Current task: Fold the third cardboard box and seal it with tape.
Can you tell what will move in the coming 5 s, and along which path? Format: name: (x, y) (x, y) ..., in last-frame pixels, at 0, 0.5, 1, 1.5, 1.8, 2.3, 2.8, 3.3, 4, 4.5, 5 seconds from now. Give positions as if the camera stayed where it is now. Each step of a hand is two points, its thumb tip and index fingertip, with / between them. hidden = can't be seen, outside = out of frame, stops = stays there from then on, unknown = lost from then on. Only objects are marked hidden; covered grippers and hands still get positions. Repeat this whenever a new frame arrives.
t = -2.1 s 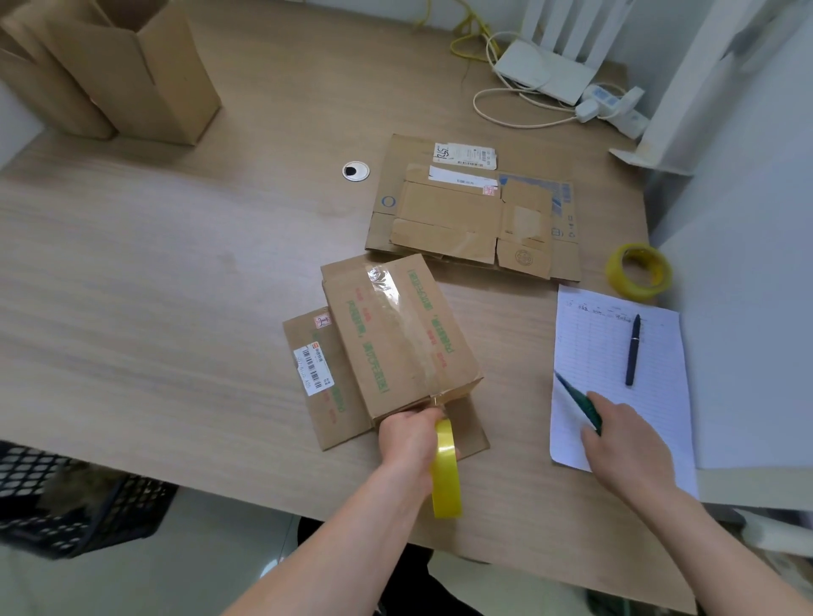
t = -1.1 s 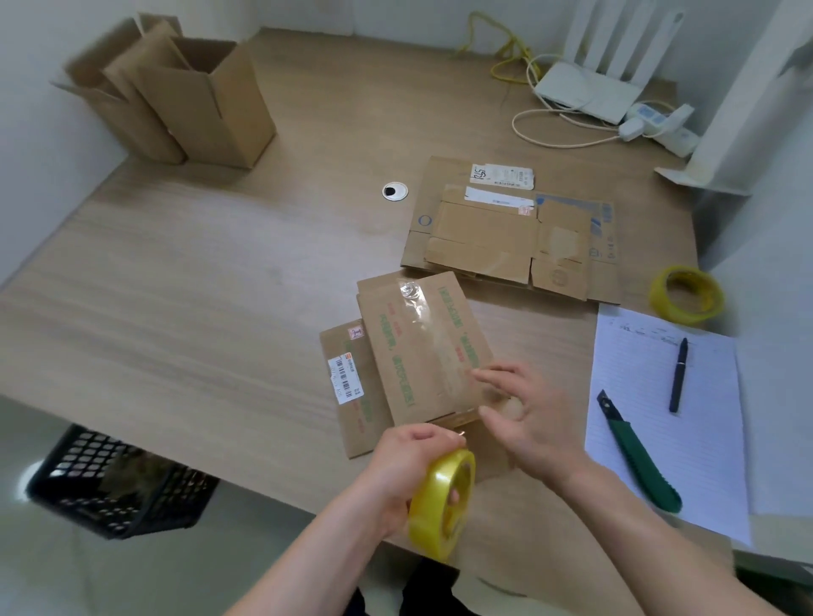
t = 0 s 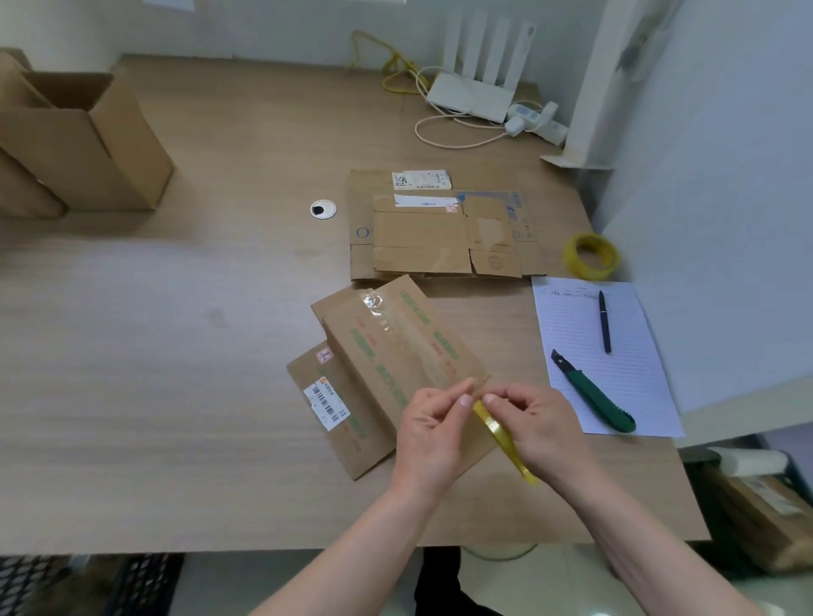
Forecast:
yellow tape roll: (504, 442) (506, 418) (525, 419) (528, 425) (541, 442) (539, 390) (509, 364) (501, 359) (484, 375) (463, 422) (464, 420)
left hand: (473, 396)/(479, 377) (497, 426)/(476, 377) (516, 432)/(489, 385) (465, 403)/(474, 405) (448, 421)/(458, 430) (413, 445)/(424, 451) (400, 448)/(405, 435) (399, 441)/(400, 429) (374, 423)/(371, 401) (339, 410)/(366, 383) (381, 409)/(413, 375)
right hand: (485, 394)/(472, 403) (488, 393)/(481, 401) (493, 403)/(493, 412) (500, 432)/(478, 398) (541, 445)/(490, 399) (530, 399)/(498, 378) (492, 378)/(478, 353) (485, 371)/(471, 354) (475, 380)/(453, 369) (446, 428)/(445, 411) (444, 432)/(445, 398)

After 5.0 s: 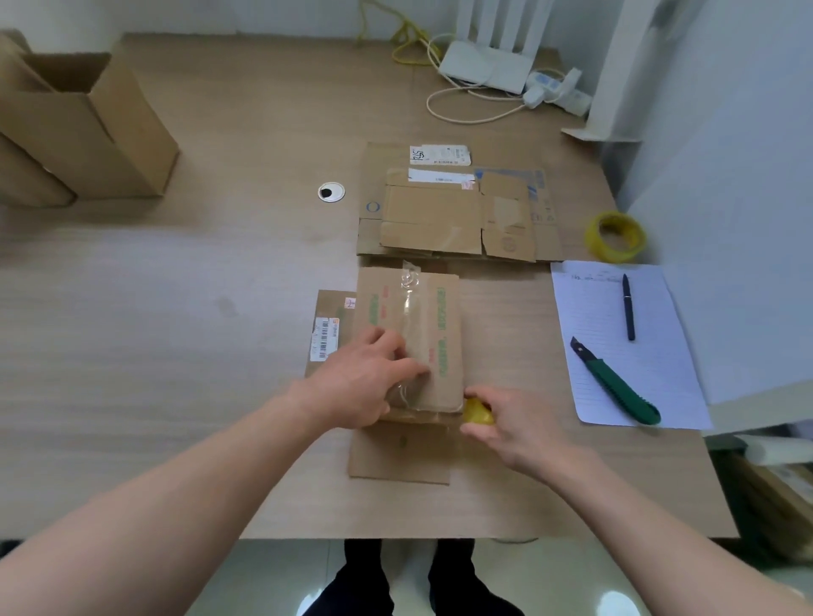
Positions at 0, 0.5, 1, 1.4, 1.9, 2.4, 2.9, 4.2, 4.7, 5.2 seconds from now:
small cardboard box with green print: (409, 343) (410, 340) (414, 344) (415, 342) (404, 345) (389, 358) (387, 354) (413, 339) stops
yellow tape roll: (478, 411) (469, 404) (462, 410) (463, 409) (476, 429) (508, 453) (481, 470) (450, 468) stops
green utility knife: (617, 384) (617, 384) (617, 384) (617, 384) (617, 384) (617, 384) (617, 384) (567, 367) (473, 422) (459, 412)
left hand: (391, 400)/(424, 365) (384, 385)/(428, 362) (411, 378)/(424, 369) (411, 397)/(409, 392) (469, 433)/(452, 429) (480, 427)/(471, 431) (456, 443)/(466, 433) (421, 428)/(425, 428) stops
right hand: (457, 424)/(458, 389) (454, 420)/(443, 363) (447, 424)/(438, 372) (443, 428)/(439, 377) (469, 411)/(436, 378) (466, 406)/(429, 379) (454, 409)/(420, 381) (567, 380)/(554, 371) (476, 419)/(460, 405) (492, 405)/(469, 402)

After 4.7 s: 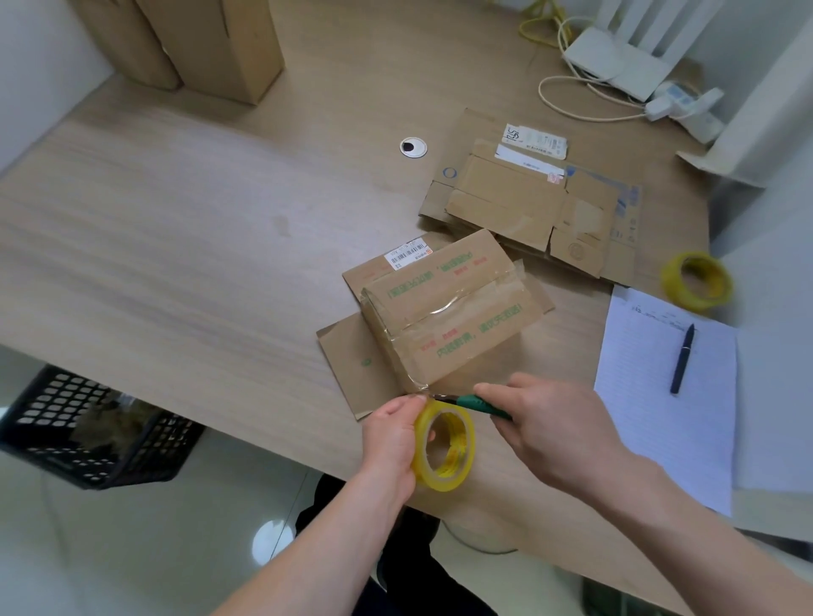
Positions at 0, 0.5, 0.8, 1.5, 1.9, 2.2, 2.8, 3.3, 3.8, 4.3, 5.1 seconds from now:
small cardboard box with green print: (448, 312) (448, 312) (448, 312) (448, 312) (448, 312) (448, 312) (444, 314) (447, 323) (445, 322) (446, 320) (418, 323)
yellow tape roll: (443, 446) (440, 447) (436, 448) (431, 457) (430, 454) (426, 446) (481, 424) (489, 411) (498, 400) (494, 393) (596, 398)
green utility knife: (483, 405) (471, 392) (562, 385) (639, 428) stops
left hand: (427, 396)/(431, 401) (424, 394)/(427, 396) (423, 396)/(428, 399) (426, 405)/(432, 406) (418, 407)/(429, 411) (372, 377)/(370, 329) (399, 374)/(420, 352) (440, 399)/(426, 368) (431, 393)/(429, 375) (424, 385)/(432, 367) (370, 353)/(427, 341)
right hand: (485, 405)/(474, 388) (506, 399)/(483, 388) (575, 400)/(560, 388) (428, 400)/(425, 396) (423, 398)/(418, 401) (424, 387)/(426, 403) (494, 388)/(488, 395) (430, 412)/(446, 414) (438, 412)/(459, 404) (436, 404)/(465, 402) (587, 385)/(595, 382)

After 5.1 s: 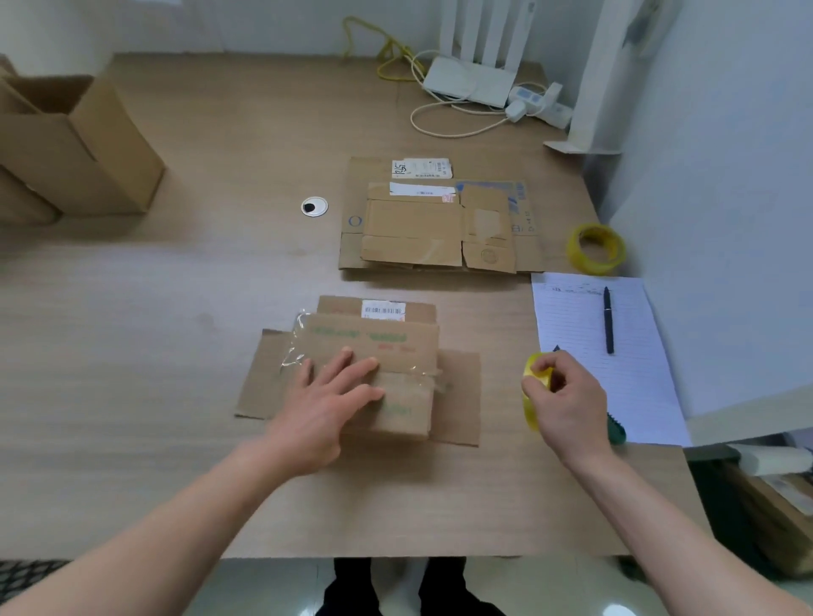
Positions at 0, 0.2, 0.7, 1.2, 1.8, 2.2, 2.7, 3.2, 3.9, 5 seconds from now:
small cardboard box with green print: (366, 375) (357, 374) (372, 371) (379, 357) stops
yellow tape roll: (539, 391) (520, 390) (522, 393) (480, 393) (446, 436) (458, 435) (453, 401) (442, 412) (451, 446) (489, 427)
left hand: (328, 421)/(378, 389) (357, 401)/(367, 378) (426, 417)/(406, 390) (403, 415)/(382, 354) (430, 439)/(429, 443) (436, 440)/(436, 401) (450, 416)/(448, 394) (423, 404)/(421, 410) (444, 452)/(437, 425) (391, 448)/(398, 461)
right hand: (529, 381)/(532, 378) (509, 381)/(512, 378) (510, 387)/(514, 383) (473, 409)/(467, 398) (434, 449)/(433, 433) (446, 441)/(445, 400) (451, 413)/(450, 370) (438, 417)/(427, 386) (439, 441)/(431, 446) (472, 445)/(446, 389)

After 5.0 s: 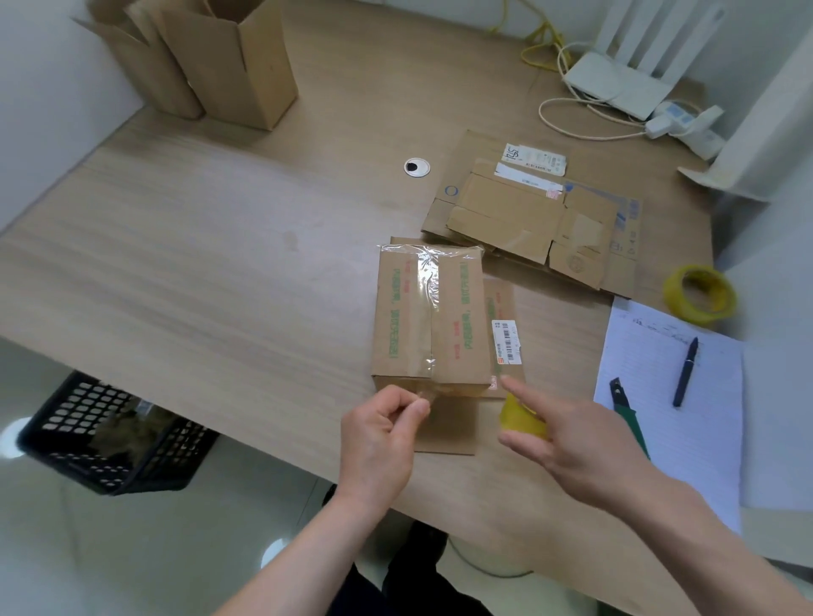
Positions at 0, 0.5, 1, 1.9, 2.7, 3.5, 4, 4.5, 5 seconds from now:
small cardboard box with green print: (431, 319) (431, 319) (431, 319) (429, 315) (434, 322) (473, 339) stops
yellow tape roll: (523, 418) (520, 375) (512, 370) (502, 370) (518, 415) (448, 466) (451, 465) (458, 474) (458, 471)
left hand: (420, 401)/(424, 414) (381, 382)/(385, 394) (380, 379)/(381, 379) (378, 375)/(379, 347) (369, 357)/(399, 338) (397, 308)/(419, 302) (457, 441)/(439, 420) (447, 422)/(464, 420) (450, 418)/(458, 420)
right hand: (500, 428)/(492, 367) (493, 382)/(493, 350) (486, 379)/(486, 352) (480, 382)/(486, 357) (479, 396)/(473, 397) (428, 410)/(445, 429) (428, 415)/(444, 427) (427, 412)/(441, 420) (625, 450)/(652, 430)

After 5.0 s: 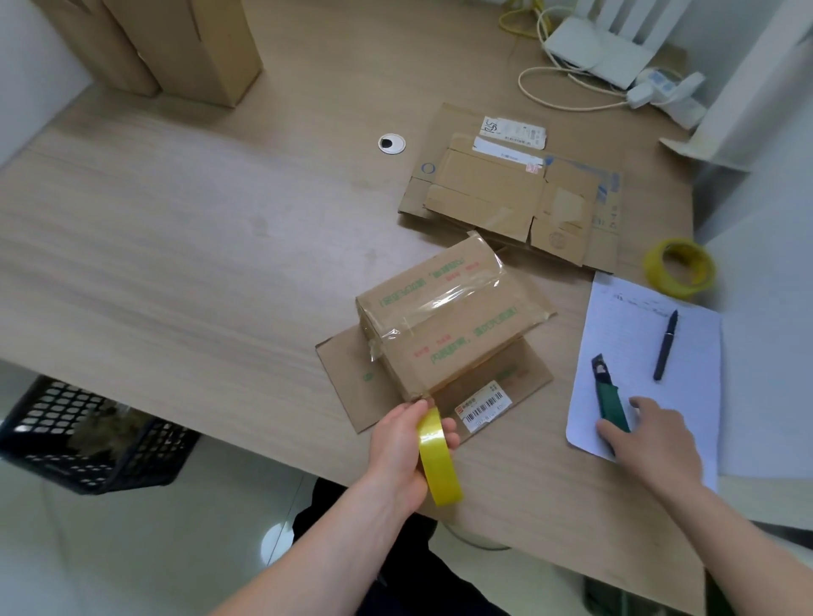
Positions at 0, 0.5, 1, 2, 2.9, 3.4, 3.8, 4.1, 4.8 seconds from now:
yellow tape roll: (438, 457) (436, 457) (436, 458) (436, 458) (429, 465) (432, 473) (418, 447) (410, 440) (574, 465)
green utility knife: (611, 405) (547, 398) (465, 405) (603, 399) (605, 422) stops
left hand: (429, 404)/(438, 406) (434, 405)/(438, 407) (435, 407)/(437, 410) (436, 407)/(434, 407) (437, 414)/(438, 412) (431, 428)/(458, 416) (423, 422)/(443, 394) (414, 416)/(432, 388) (373, 341)/(419, 310)
right hand: (605, 428)/(632, 406) (537, 410)/(520, 373) (483, 393)/(466, 389) (612, 432)/(606, 409) (427, 409)/(425, 422) (432, 429)/(423, 417) (426, 418)/(428, 409) (419, 411)/(418, 419) (530, 475)/(553, 463)

